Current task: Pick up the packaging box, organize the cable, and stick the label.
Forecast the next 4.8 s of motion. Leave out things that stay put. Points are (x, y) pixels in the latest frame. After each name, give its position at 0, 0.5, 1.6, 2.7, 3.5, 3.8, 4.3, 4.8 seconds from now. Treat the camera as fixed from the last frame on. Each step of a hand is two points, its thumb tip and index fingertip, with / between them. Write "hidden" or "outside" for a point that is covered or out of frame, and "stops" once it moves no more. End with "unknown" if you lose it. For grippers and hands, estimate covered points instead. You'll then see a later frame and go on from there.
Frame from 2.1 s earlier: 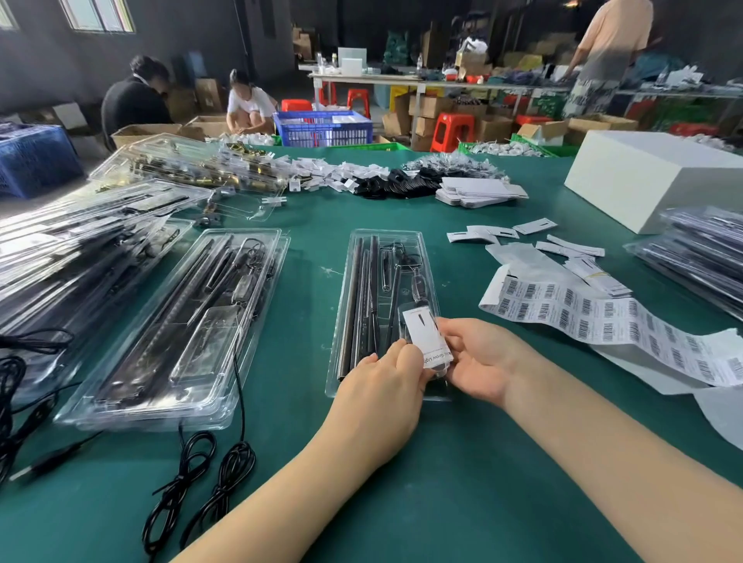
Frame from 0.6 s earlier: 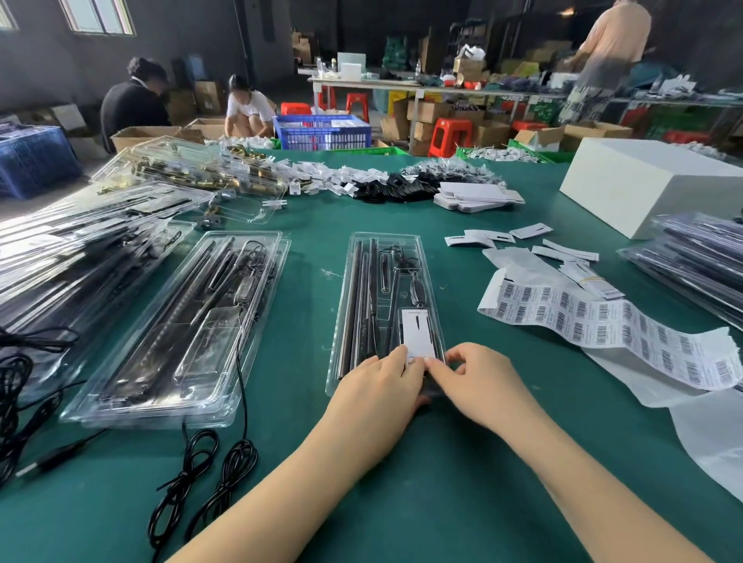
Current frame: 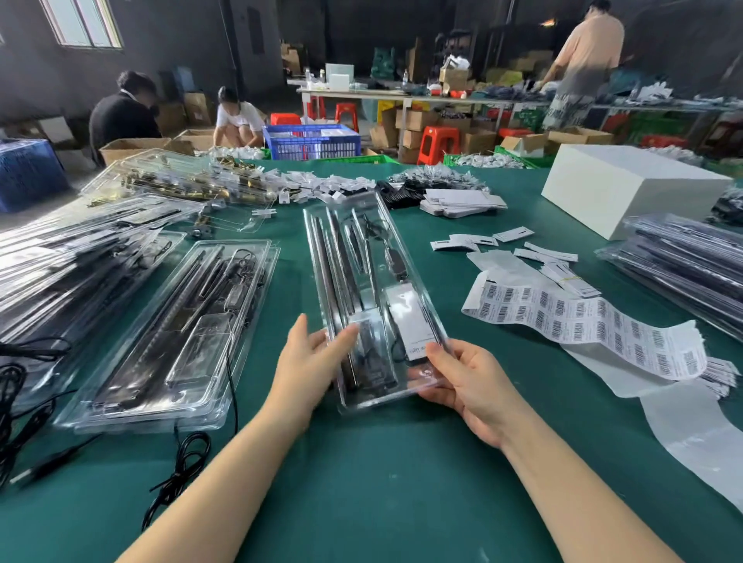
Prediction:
clear blister pack with black grow light: (371, 300) (341, 285) (345, 291) (404, 337) (407, 339) (407, 342) (400, 337) (400, 330)
white instruction card: (411, 320) (399, 307) (400, 309) (438, 385) (439, 392) (440, 394) (436, 383) (435, 377)
left hand: (358, 328)/(315, 318) (350, 326)/(356, 321) (350, 330)/(356, 325) (396, 393)/(393, 372) (395, 395)/(396, 372) (398, 397)/(399, 372) (393, 389)/(387, 371) (393, 388)/(389, 367)
right hand: (423, 345)/(410, 350) (416, 357)/(417, 352) (422, 361)/(430, 353) (446, 283)/(447, 311) (425, 317)/(428, 321) (428, 321)/(433, 317) (441, 294)/(439, 309) (428, 319)/(427, 317)

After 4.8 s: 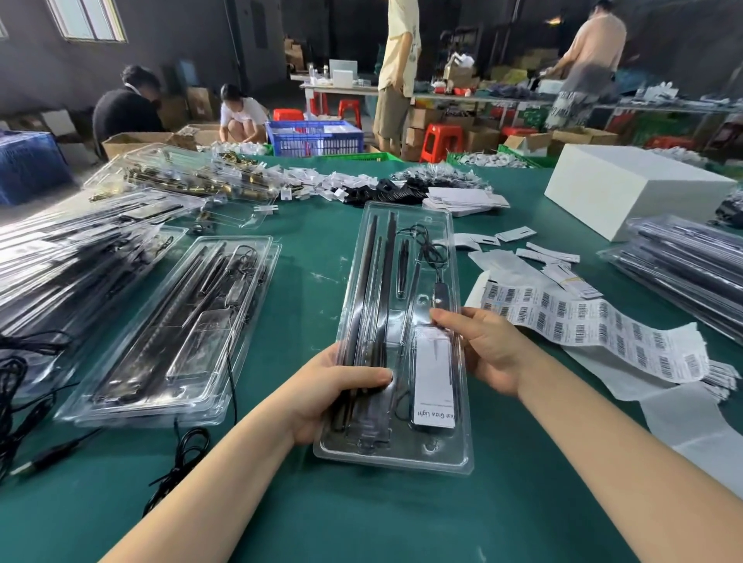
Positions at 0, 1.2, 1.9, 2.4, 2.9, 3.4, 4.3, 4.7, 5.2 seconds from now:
clear blister pack with black grow light: (399, 329) (414, 314) (409, 328) (397, 360) (391, 353) (394, 354) stops
white instruction card: (434, 376) (435, 394) (436, 392) (419, 404) hidden hidden (405, 405) stops
left hand: (392, 386)/(388, 365) (387, 397)/(389, 364) (393, 395)/(388, 366) (384, 389)/(356, 331) (454, 396)/(433, 382) (426, 370)/(419, 365) (412, 357)/(415, 346) (410, 360)/(414, 349) (417, 364)/(418, 350)
right hand: (428, 318)/(427, 316) (467, 307)/(451, 292) (460, 307)/(465, 294) (441, 360)/(446, 356) (448, 361)/(439, 359) (446, 347)/(441, 340) (452, 333)/(424, 332) (443, 334)/(412, 331) (467, 352)/(434, 345)

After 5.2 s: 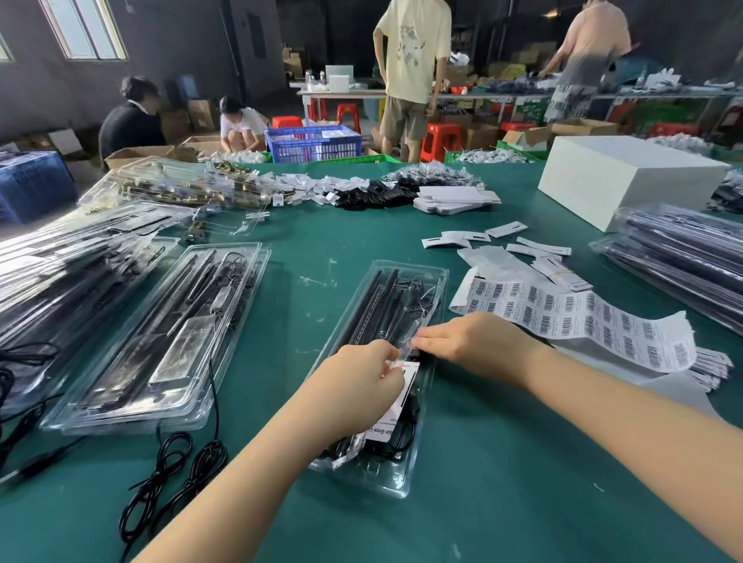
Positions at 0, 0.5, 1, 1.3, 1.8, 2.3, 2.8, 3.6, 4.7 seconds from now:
clear blister pack with black grow light: (382, 352) (375, 357) (377, 357) (364, 346) (380, 325) (354, 316) (332, 311) (324, 305) (351, 301)
white instruction card: (394, 404) (405, 377) (411, 380) (397, 370) (417, 366) (405, 338) (391, 322) (389, 315) (411, 302)
left hand: (397, 362)/(400, 348) (429, 405)/(420, 349) (419, 420)/(415, 365) (426, 405)/(408, 353) (368, 331)/(362, 334) (350, 319)/(341, 322) (336, 315)/(327, 317) (333, 313)/(324, 314) (353, 318)/(359, 313)
right hand: (452, 348)/(419, 343) (456, 362)/(434, 348) (428, 352)/(454, 325) (415, 308)/(416, 331) (420, 277)/(421, 291) (422, 343)/(413, 334) (424, 351)/(429, 358) (424, 360)/(429, 350) (451, 344)/(452, 334)

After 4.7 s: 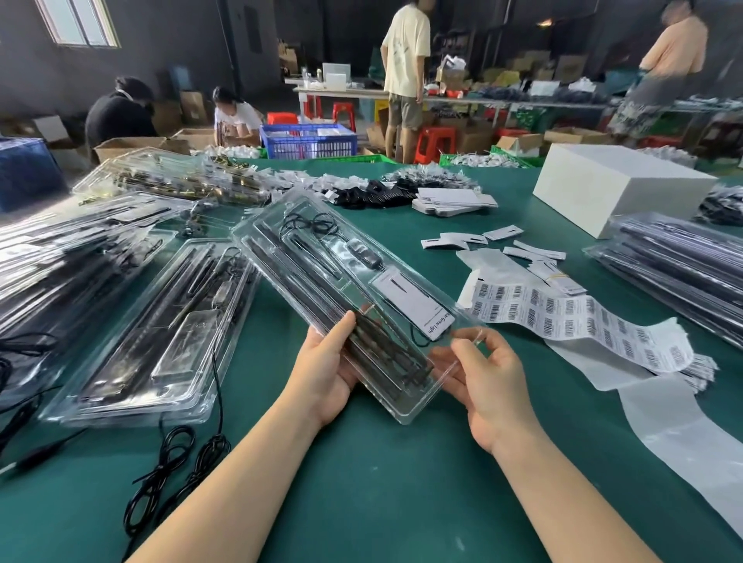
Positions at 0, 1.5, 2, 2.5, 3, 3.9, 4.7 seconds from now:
clear blister pack with black grow light: (354, 300) (389, 327) (396, 362) (405, 361) (411, 368) (424, 377) (424, 377)
strip of barcode labels: (575, 318) (575, 318) (575, 318) (576, 309) (627, 300) (557, 296) (558, 295)
left hand: (356, 316)/(360, 311) (396, 364)/(387, 338) (460, 397)/(488, 364) (468, 374)/(473, 376) (486, 362)/(501, 345) (511, 308)/(502, 298) (508, 305)/(509, 285)
right hand: (452, 344)/(454, 334) (410, 394)/(411, 343) (521, 340)/(499, 326) (631, 352)/(636, 352) (633, 334)/(634, 331) (523, 328)/(531, 317) (538, 323)/(521, 323)

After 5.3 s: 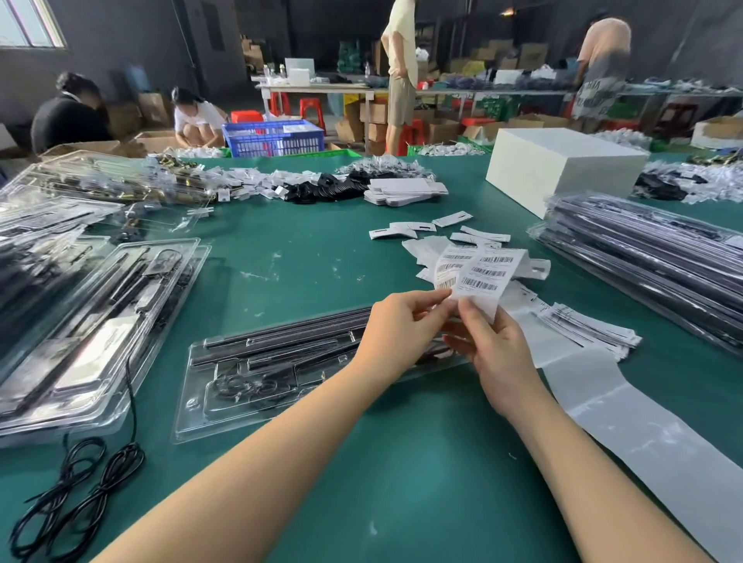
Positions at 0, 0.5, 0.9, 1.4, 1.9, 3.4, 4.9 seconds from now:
clear blister pack with black grow light: (319, 366) (319, 366) (319, 366) (319, 366) (319, 366) (319, 366) (342, 329)
strip of barcode labels: (478, 274) (490, 290) (490, 293) (463, 289) (471, 298) stops
small barcode sticker: (437, 290) (441, 293) (445, 295) (400, 292) (296, 332) (308, 321) (287, 348)
left hand: (454, 299)/(452, 290) (453, 306)/(452, 299) (444, 302)/(451, 313) (385, 280)/(394, 299) (283, 317)/(289, 329) (311, 328)/(296, 318) (270, 365)/(270, 366)
right hand: (461, 300)/(446, 297) (456, 305)/(437, 303) (450, 298)/(430, 329) (436, 320)/(422, 325) (565, 292)/(638, 282) (316, 314)/(318, 325) (277, 363)/(282, 345)

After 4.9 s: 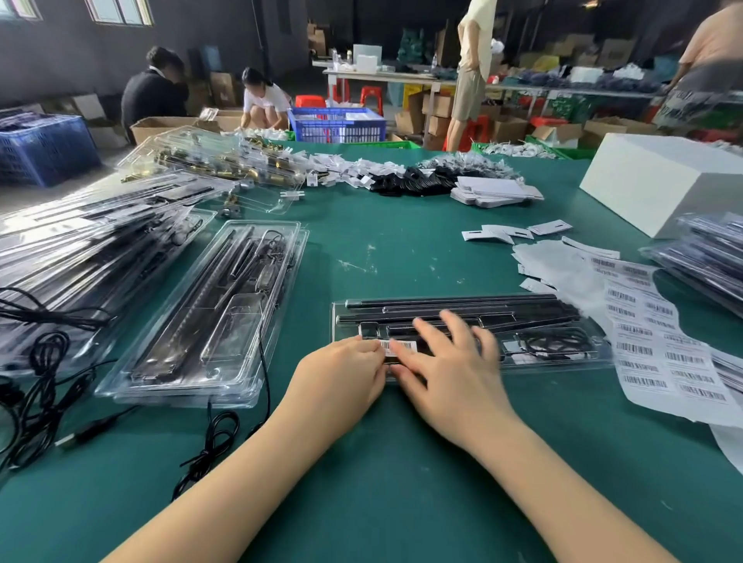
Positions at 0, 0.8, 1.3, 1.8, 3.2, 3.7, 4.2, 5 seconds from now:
clear blister pack with black grow light: (464, 337) (456, 335) (473, 321) hidden hidden hidden hidden hidden
small barcode sticker: (401, 347) (369, 332) (361, 316) hidden hidden hidden hidden hidden
clear blister pack with black grow light: (215, 308) (215, 308) (215, 308) (215, 308) (215, 308) (213, 303) (303, 240) (363, 269)
left hand: (385, 362)/(380, 362) (349, 345)/(356, 321) (359, 340)/(362, 297) unknown
right hand: (395, 362)/(392, 342) (536, 335)/(559, 340) (588, 308)/(560, 308) unknown

